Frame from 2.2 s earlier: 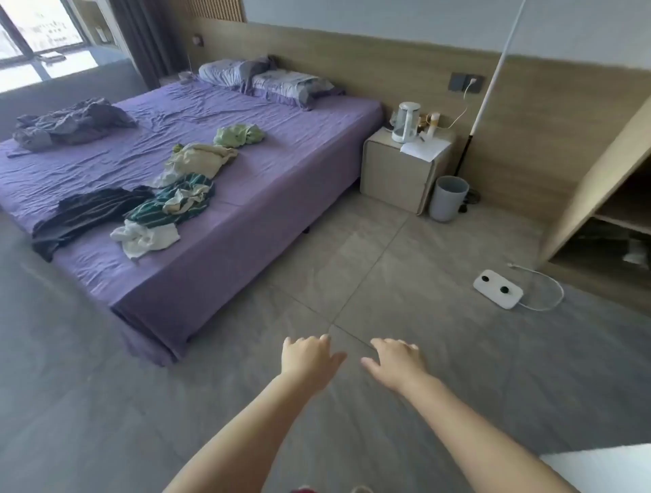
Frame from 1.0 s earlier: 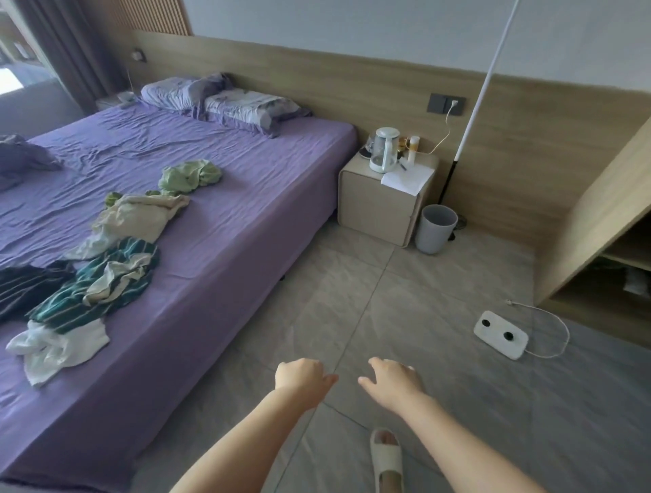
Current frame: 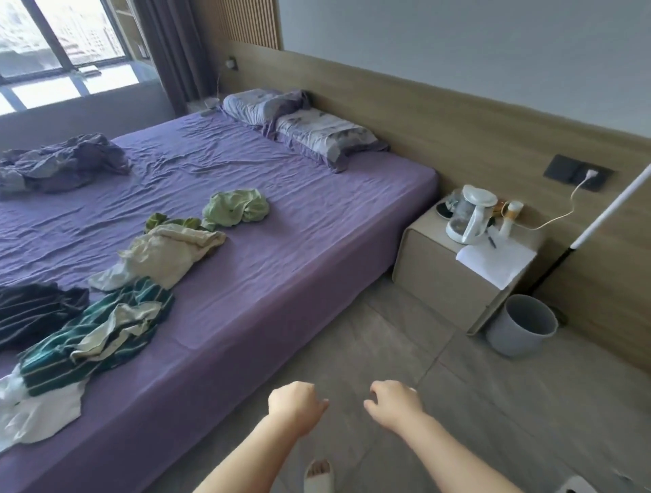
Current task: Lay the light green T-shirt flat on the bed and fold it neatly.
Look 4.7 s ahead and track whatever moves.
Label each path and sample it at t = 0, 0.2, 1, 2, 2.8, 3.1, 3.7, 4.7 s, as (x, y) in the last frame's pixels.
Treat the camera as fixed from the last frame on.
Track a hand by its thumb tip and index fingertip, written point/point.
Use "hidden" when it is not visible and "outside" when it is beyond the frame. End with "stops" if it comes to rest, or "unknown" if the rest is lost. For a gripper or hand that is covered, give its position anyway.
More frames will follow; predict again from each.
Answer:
light green T-shirt: (236, 207) (236, 207) (236, 207) (236, 207) (236, 207) (236, 207) (232, 190) (264, 111)
left hand: (326, 396)/(308, 402) (327, 337)/(313, 341) (351, 260)/(343, 265) (297, 201)/(292, 208) (270, 182)/(266, 190) (251, 188)/(247, 195) (242, 186)/(235, 184) (247, 80)/(243, 77)
right hand: (368, 395)/(373, 389) (361, 335)/(367, 327) (377, 253)/(378, 256) (316, 192)/(318, 194) (277, 173)/(278, 176) (259, 184)/(261, 186) (248, 182)/(249, 182) (242, 35)/(241, 32)

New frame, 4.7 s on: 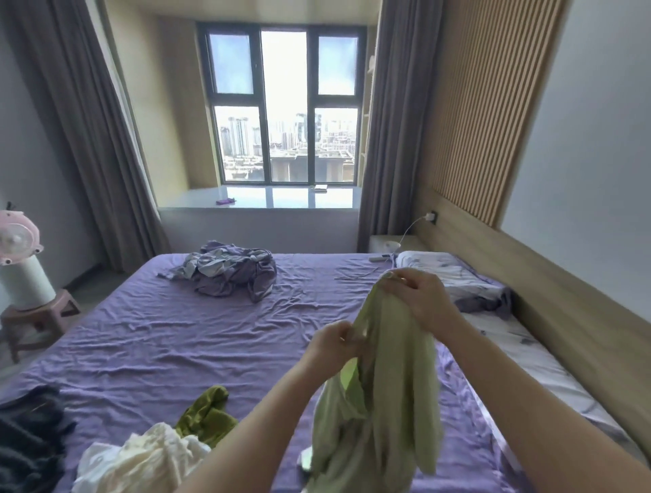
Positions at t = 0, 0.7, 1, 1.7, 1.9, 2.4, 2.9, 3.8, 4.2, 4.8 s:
light green T-shirt: (378, 396) (406, 409) (396, 401) (378, 383) (371, 413) outside outside outside outside outside
left hand: (364, 345)/(353, 345) (382, 330)/(354, 336) (360, 319)/(363, 312) (323, 256)/(302, 263) (321, 274)/(285, 284) (263, 398)/(175, 440) (326, 423)/(287, 427) (306, 396)/(306, 397) (319, 413)/(319, 399) (376, 452)/(372, 429)
right hand: (384, 283)/(381, 280) (482, 287)/(478, 287) (476, 288)/(469, 284) (479, 259)/(485, 271) (498, 282)/(496, 290) (536, 410)/(541, 412) (424, 426)/(428, 428) (380, 398)/(379, 402) (374, 422)/(376, 410) (400, 435)/(399, 434)

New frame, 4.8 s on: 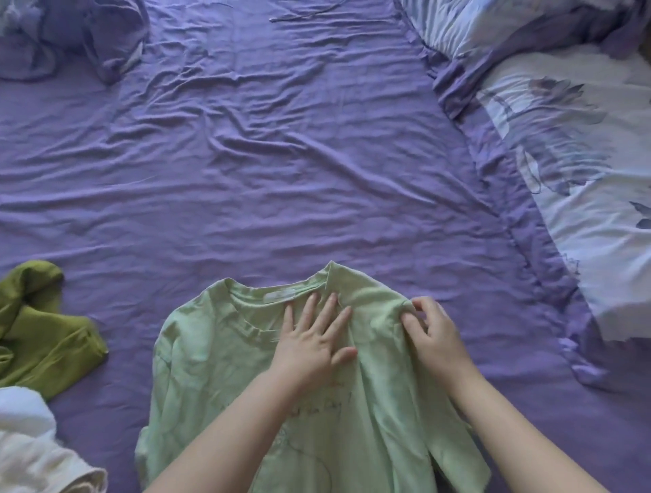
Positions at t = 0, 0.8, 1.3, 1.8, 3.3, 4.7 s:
light green T-shirt: (315, 422) (341, 408) (343, 410) (336, 437) (243, 459) (187, 458)
left hand: (356, 342)/(347, 300) (403, 286)/(408, 281) (408, 283)/(404, 255) (342, 373)/(333, 342) (46, 424)/(11, 437) outside
right hand: (403, 314)/(401, 313) (457, 336)/(480, 335) (491, 339)/(492, 302) (423, 357)/(435, 318) (163, 322)/(156, 308) (71, 435)/(86, 384)

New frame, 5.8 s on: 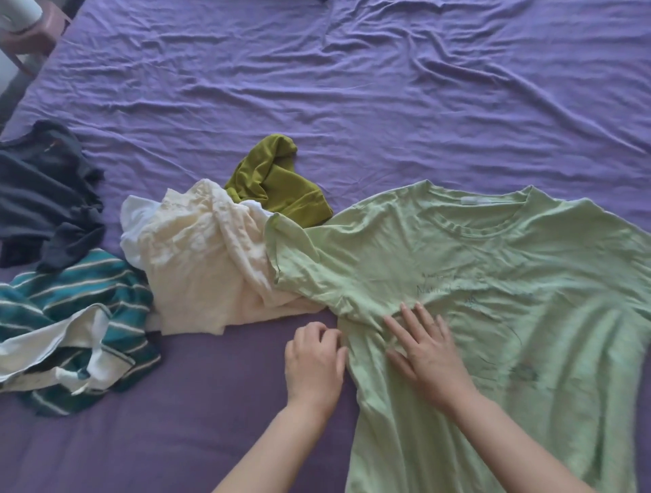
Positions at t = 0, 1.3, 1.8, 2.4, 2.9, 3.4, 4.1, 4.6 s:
light green T-shirt: (493, 341) (489, 425) (477, 459) (472, 407) (461, 394) (479, 394) (473, 389) (478, 373)
left hand: (346, 355)/(339, 341) outside outside outside outside outside outside outside
right hand: (384, 347)/(383, 310) outside/(347, 486) outside outside outside outside outside outside

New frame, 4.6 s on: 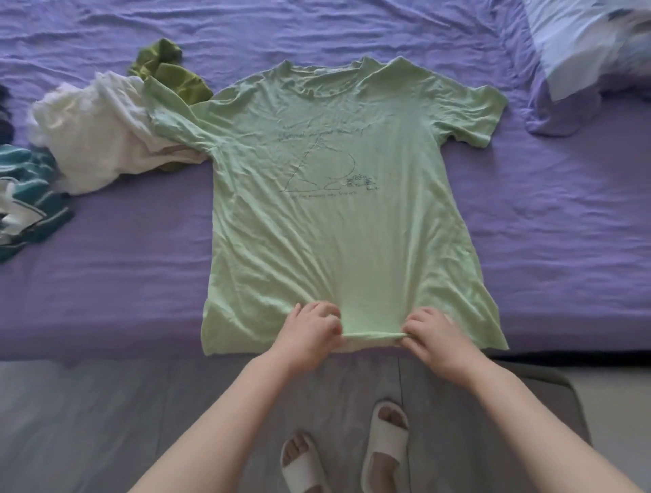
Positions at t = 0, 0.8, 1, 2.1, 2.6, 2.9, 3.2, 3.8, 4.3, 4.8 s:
light green T-shirt: (341, 203) (339, 210) (339, 210) (310, 148) (329, 161) (332, 166) (329, 156) (327, 162) (325, 153) (325, 162)
left hand: (346, 332)/(337, 331) (326, 242)/(321, 215) (301, 199)/(297, 173) (146, 71)/(150, 69) (204, 110)/(209, 98) (227, 155)/(234, 135) (242, 170)/(244, 151) (249, 143)/(248, 136) (254, 152)/(245, 140) (257, 145)/(234, 118)
right hand: (395, 336)/(399, 335) (353, 242)/(353, 214) (316, 197)/(322, 169) (224, 113)/(220, 94) (268, 88)/(269, 87) (268, 91)/(266, 86) (258, 88)/(257, 84) (233, 89)/(233, 87) (231, 72)/(227, 69) (273, 89)/(274, 89)

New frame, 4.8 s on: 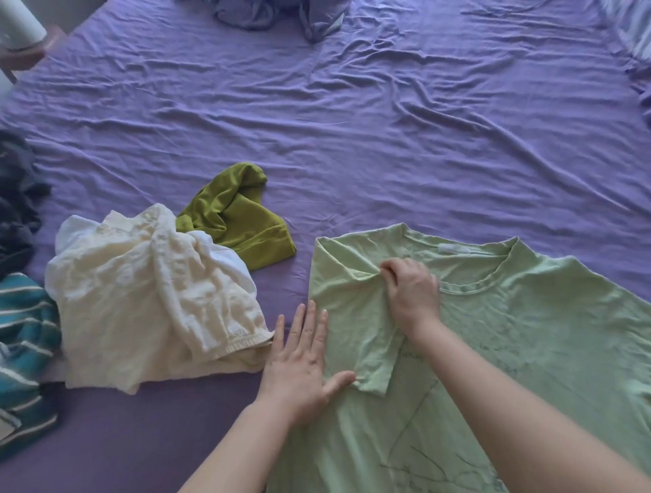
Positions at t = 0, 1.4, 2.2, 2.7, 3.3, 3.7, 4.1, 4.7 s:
light green T-shirt: (448, 401) (484, 393) (462, 416) (443, 410) (435, 444) stops
left hand: (354, 369)/(323, 307) outside (583, 333)/(564, 327) (544, 330)/(535, 295) (537, 412)/(530, 365) outside outside outside
right hand: (382, 268)/(381, 262) outside (603, 414)/(594, 369) (595, 436)/(575, 400) (583, 458)/(575, 410) outside outside outside

